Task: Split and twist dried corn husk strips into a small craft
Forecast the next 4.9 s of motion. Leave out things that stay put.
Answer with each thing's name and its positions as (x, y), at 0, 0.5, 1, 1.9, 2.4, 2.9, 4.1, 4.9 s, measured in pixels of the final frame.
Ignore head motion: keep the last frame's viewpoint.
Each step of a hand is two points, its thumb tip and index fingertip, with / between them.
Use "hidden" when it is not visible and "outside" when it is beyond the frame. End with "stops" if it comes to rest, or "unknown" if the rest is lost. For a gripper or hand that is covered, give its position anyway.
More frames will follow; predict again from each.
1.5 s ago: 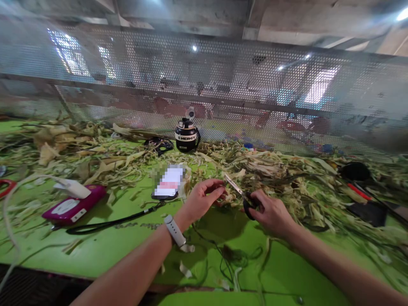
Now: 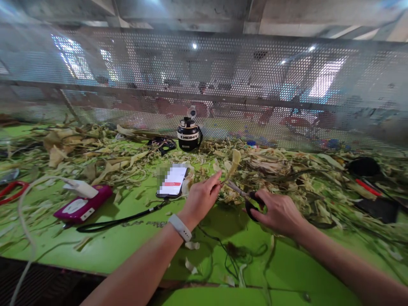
black-handled scissors: (247, 197) (246, 198) (245, 202) (244, 203) (244, 203) (244, 203) (247, 218) (247, 218)
dried corn husk strip bundle: (229, 173) (230, 173) (220, 169) (219, 167) (220, 168) (222, 170) (227, 196) (236, 185)
left hand: (219, 186)/(223, 172) (220, 187)/(223, 170) (222, 181)/(220, 173) (223, 183)/(219, 178) (223, 185)/(220, 180) (225, 187)/(224, 182) (222, 179)/(221, 177) (199, 159)/(205, 164)
right hand: (251, 208)/(255, 201) (252, 206)/(255, 200) (245, 209)/(250, 214) (244, 209)/(246, 216) (244, 208)/(245, 216) (243, 207)/(248, 216) (269, 184)/(262, 181) (243, 166)/(250, 175)

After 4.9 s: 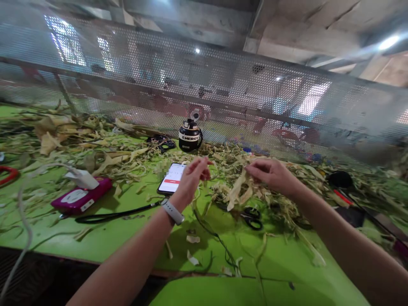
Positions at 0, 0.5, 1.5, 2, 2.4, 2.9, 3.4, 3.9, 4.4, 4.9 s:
dried corn husk strip bundle: (238, 185) (225, 185) (217, 177) (226, 182) (229, 179) (212, 175) (216, 182) (217, 176) (223, 178) (226, 174)
left hand: (207, 159)/(211, 164) (224, 176)/(225, 175) (213, 173)/(215, 176) (224, 181)/(227, 186) (227, 179)/(229, 188) (215, 171)/(218, 172) (215, 176)/(217, 175) (219, 177)/(219, 174) (222, 184)/(223, 181) (222, 180)/(220, 178)
right hand: (247, 168)/(250, 177) (230, 177)/(230, 174) (232, 173)/(228, 169) (239, 167)/(236, 164) (242, 161)/(240, 160) (227, 181)/(223, 163) (222, 192)/(208, 181) (221, 189)/(212, 176) (231, 178)/(225, 177) (232, 172)/(228, 178)

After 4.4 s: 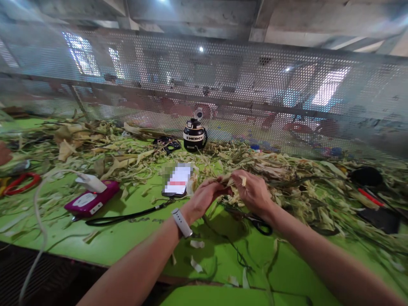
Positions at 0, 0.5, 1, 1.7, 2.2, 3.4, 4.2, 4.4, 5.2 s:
left hand: (227, 187)/(227, 184) (226, 183)/(224, 180) (230, 185)/(227, 178) (230, 184)/(223, 180) (230, 185)/(224, 179) (222, 180)/(221, 179) (224, 179)/(222, 183) (223, 178)/(221, 182) (219, 183)/(218, 171)
right hand: (235, 179)/(229, 179) (236, 173)/(232, 180) (233, 169)/(232, 177) (233, 171)/(229, 174) (231, 173)/(232, 172) (227, 180)/(227, 184) (233, 180)/(229, 175) (232, 181)/(228, 175) (234, 174)/(233, 174)

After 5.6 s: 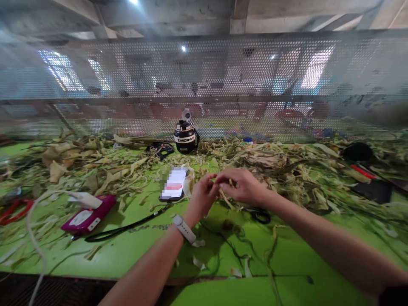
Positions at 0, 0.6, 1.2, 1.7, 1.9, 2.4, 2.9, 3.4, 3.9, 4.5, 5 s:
dried corn husk strip bundle: (219, 183) (214, 175) (216, 177) (210, 173) (213, 170) (210, 173) (206, 171) (216, 174) (221, 180) (216, 183) (216, 176)
left hand: (220, 184)/(221, 182) (214, 178)/(213, 175) (219, 185)/(221, 183) (218, 176)/(213, 178) (220, 175)/(216, 177) (217, 173)/(213, 175) (214, 173)/(209, 176) (220, 176)/(213, 179) (224, 177)/(220, 182) (217, 173)/(214, 187) (215, 172)/(214, 190)
right hand: (223, 185)/(217, 185) (219, 172)/(221, 179) (221, 178)/(215, 177) (220, 173)/(223, 175) (230, 164)/(228, 173) (237, 164)/(235, 170) (242, 167)/(225, 160) (220, 176)/(221, 179) (222, 178)/(222, 181) (224, 182)/(216, 168) (220, 173)/(226, 182)

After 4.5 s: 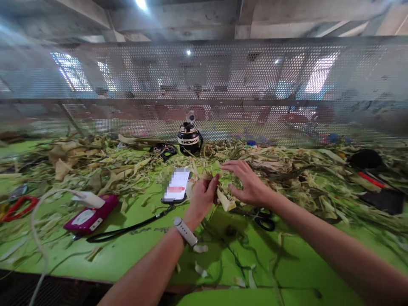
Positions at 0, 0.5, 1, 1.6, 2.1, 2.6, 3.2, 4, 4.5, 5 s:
left hand: (221, 177)/(218, 191) (219, 176)/(218, 194) (223, 177)/(222, 183) (222, 177)/(219, 179) (218, 173)/(224, 180) (222, 175)/(223, 185) (226, 181)/(225, 181) (221, 177)/(220, 182) (218, 177)/(220, 178) (221, 176)/(221, 179)
right hand: (228, 186)/(220, 172) (224, 177)/(229, 186) (232, 176)/(236, 154) (225, 194)/(216, 187) (231, 189)/(222, 185) (231, 192)/(221, 189) (228, 191)/(221, 189) (226, 195)/(219, 193) stops

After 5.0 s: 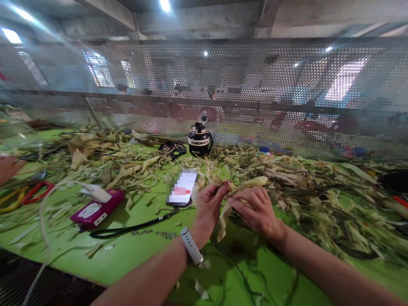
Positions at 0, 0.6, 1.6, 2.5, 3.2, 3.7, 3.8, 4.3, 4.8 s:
dried corn husk strip bundle: (229, 195) (226, 192) (237, 185) (234, 182) (227, 189) (239, 193) (240, 193) stops
left hand: (232, 185)/(231, 188) (234, 189)/(232, 188) (241, 193)/(240, 187) (237, 191)/(234, 190) (223, 187)/(222, 184) (239, 205)/(244, 194) (240, 205)/(242, 187) (238, 200)/(245, 192) (238, 203)/(245, 197)
right hand: (237, 206)/(226, 202) (234, 194)/(231, 195) (237, 190)/(236, 196) (237, 187)/(236, 191) (235, 200)/(235, 203) (242, 188)/(246, 191) (243, 188)/(248, 191) (260, 171)/(253, 180) (264, 175)/(262, 175)

